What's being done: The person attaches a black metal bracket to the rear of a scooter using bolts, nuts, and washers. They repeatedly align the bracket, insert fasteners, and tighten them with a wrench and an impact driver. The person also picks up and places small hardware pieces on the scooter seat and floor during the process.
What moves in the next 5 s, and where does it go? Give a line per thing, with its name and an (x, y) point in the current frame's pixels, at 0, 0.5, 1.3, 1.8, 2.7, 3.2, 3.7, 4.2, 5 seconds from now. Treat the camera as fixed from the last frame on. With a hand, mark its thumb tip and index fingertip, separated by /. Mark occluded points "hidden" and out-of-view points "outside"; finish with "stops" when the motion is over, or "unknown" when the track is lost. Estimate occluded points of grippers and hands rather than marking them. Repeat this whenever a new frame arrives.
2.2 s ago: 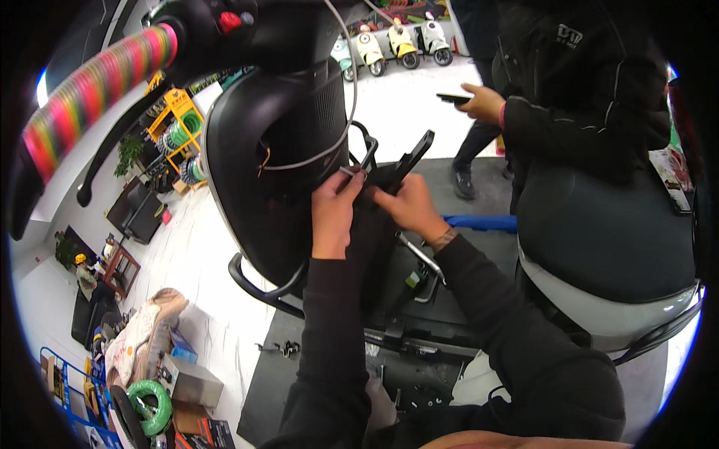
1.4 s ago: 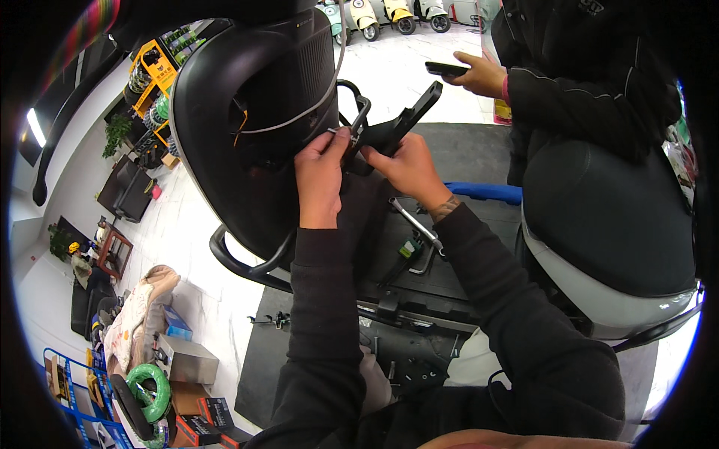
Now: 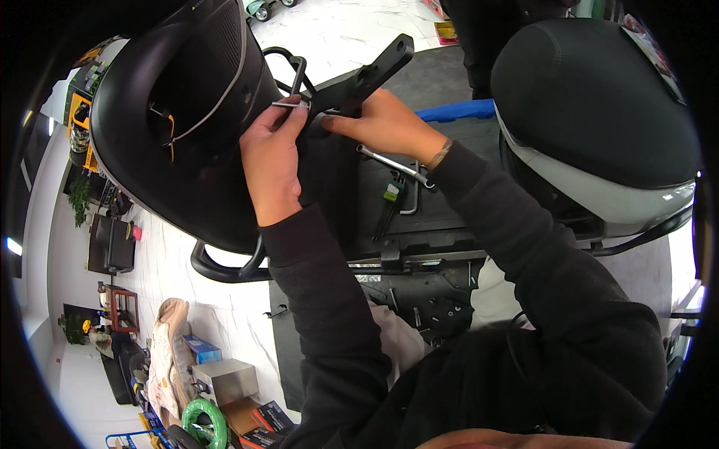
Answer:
black metal bracket: (354, 85) (351, 90) (350, 92) (352, 90) (342, 78) (294, 57) (283, 52) (286, 50) (281, 53)
long silver bolt: (288, 104) (288, 108) (287, 109) (287, 108) (284, 102) (258, 92) stops
left hand: (295, 107)/(299, 99) (298, 111)/(299, 101) (300, 117)/(299, 107) (296, 116)/(299, 99) (283, 106)/(295, 94) (261, 94)/(269, 83) (256, 92)/(270, 78) (262, 93)/(272, 77) (261, 95)/(274, 80)
right hand: (327, 124)/(340, 127) (327, 135)/(342, 127) (327, 136)/(339, 124) (328, 133)/(336, 119) (321, 123)/(351, 121) (288, 98)/(323, 96) (279, 95)/(313, 97) stops

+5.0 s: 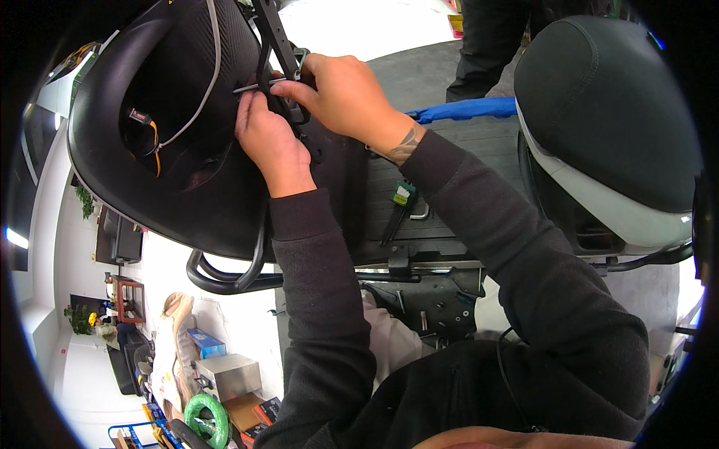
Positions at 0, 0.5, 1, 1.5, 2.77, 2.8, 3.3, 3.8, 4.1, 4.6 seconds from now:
black metal bracket: (279, 45) (311, 38) (356, 51) (351, 54) (353, 48) (352, 47) (352, 45) (336, 52) (336, 56) (326, 52)
long silver bolt: (249, 88) (272, 78) (300, 69) (302, 79) (298, 69) (297, 69) (295, 69) (273, 79) (270, 82) (260, 85)
left hand: (258, 92)/(272, 74) (281, 83)/(289, 70) (306, 72)/(317, 65) (296, 79)/(307, 71) (305, 65)/(305, 62) (305, 65)/(304, 63) (303, 69)/(301, 54) (271, 82)/(272, 73) (266, 85)/(266, 72) (255, 84)/(260, 78)
right hand: (274, 92)/(314, 89) (306, 80)/(344, 80) (335, 93)/(370, 97) (352, 108)/(377, 92) (355, 83)/(356, 98) (354, 82)/(356, 99) (351, 82)/(352, 99) (330, 95)/(334, 108) (334, 93)/(338, 109) (327, 99)/(330, 111)

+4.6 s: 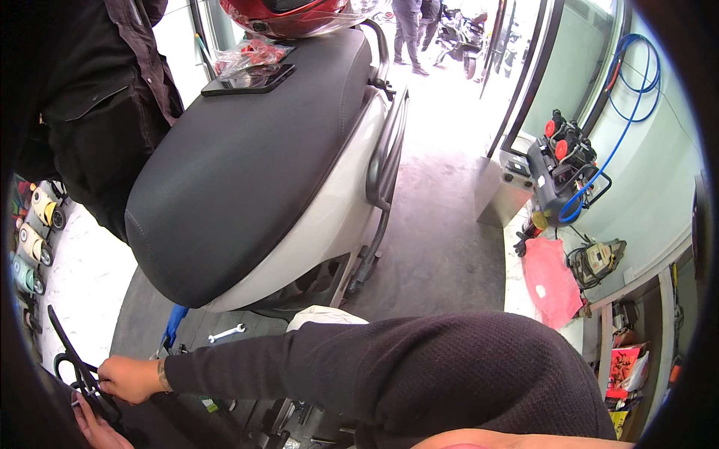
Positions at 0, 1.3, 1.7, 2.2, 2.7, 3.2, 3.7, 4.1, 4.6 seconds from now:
long silver bolt: (78, 396) (81, 379) stops
small silver socket: hidden hidden hidden hidden hidden (347, 377) (304, 410) (342, 404) hidden
left hand: (75, 398)/(74, 390) (92, 403)/(90, 399) outside/(299, 447) (353, 413)/(343, 414) (370, 411)/(361, 411) (351, 381)/(347, 375) (314, 411)/(296, 405) (346, 404)/(341, 402) (341, 429)/(328, 422)
right hand: (106, 387)/(115, 393) (127, 376)/(140, 376) (300, 378)/(290, 370) (376, 364)/(357, 358) (383, 371)/(363, 363) (356, 371)/(346, 359) (323, 396)/(312, 392) (360, 374)/(351, 364) (341, 363)/(338, 361)

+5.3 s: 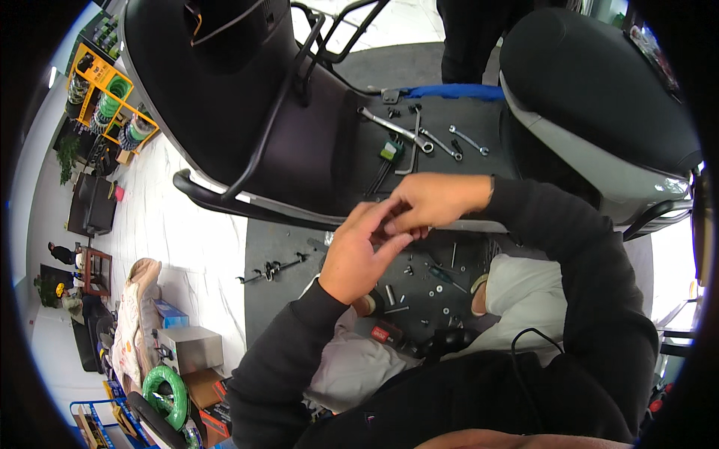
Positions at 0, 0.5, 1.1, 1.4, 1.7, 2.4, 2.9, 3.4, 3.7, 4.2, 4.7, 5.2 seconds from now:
black metal bracket: (351, 22) (351, 22) (375, 6) (374, 7) (353, 15) (347, 7) stops
small silver socket: hidden hidden (296, 20) (294, 21) (289, 34) hidden hidden hidden hidden hidden hidden hidden
red and black impact driver: (385, 336) (385, 336) (385, 336) (385, 336) (385, 336) (385, 336) (385, 336) (385, 336) (385, 336) (383, 332) (381, 329) (363, 351)
left hand: (405, 240)/(398, 206) (368, 104)/(354, 83) (287, 20)/(293, 19) (280, 21)/(295, 18) (275, 33)/(284, 33) (419, 248)/(415, 246) (386, 312)/(385, 308) (404, 302)/(398, 297) (420, 293)/(413, 289) (406, 255)/(404, 248) (413, 336)/(408, 320) (366, 329)/(356, 321)
right hand: (390, 230)/(402, 235) (344, 105)/(388, 94) (366, 19)/(391, 26) (363, 7)/(382, 24) (361, 12)/(376, 27) (441, 183)/(433, 163) (464, 307)/(471, 296) (465, 306)/(472, 296) (469, 308)/(476, 298) (475, 307)/(481, 296) (472, 308)/(478, 298) (461, 313)/(467, 303)

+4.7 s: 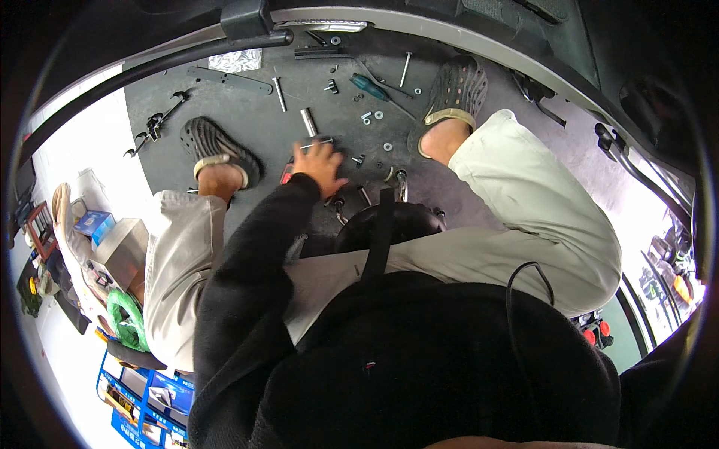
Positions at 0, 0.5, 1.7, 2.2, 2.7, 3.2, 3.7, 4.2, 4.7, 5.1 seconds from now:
red and black impact driver: (294, 180) (276, 210) (265, 185) stops
left hand: (343, 179)/(336, 155) (280, 172)/(267, 161) (380, 139)/(386, 122) outside unknown
right hand: (426, 141)/(435, 128) (411, 144)/(420, 131) unknown

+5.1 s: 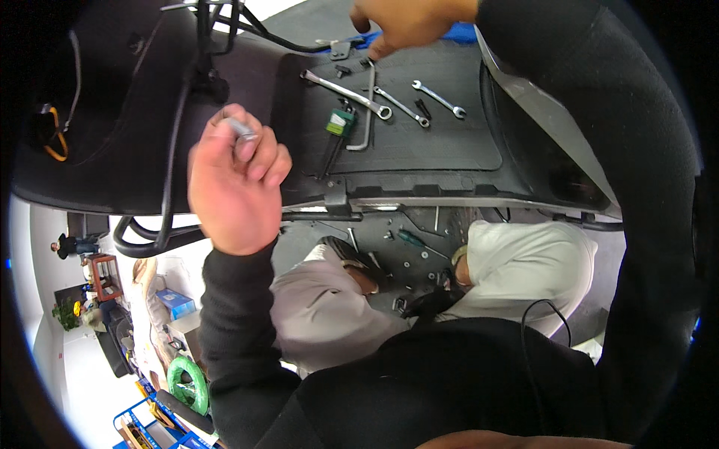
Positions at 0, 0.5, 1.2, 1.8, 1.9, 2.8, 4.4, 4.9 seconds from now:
teal-handled screwdriver: (412, 240) (412, 240) (412, 240) (412, 240) (412, 240) (408, 244) (410, 289) hidden
left hand: (232, 131)/(247, 124) (220, 274)/(238, 273) (213, 322)/(220, 292) (220, 327)/(229, 327) (224, 329)/(232, 329) (227, 337)/(240, 319) (223, 310)/(239, 317) (217, 314)/(224, 304)

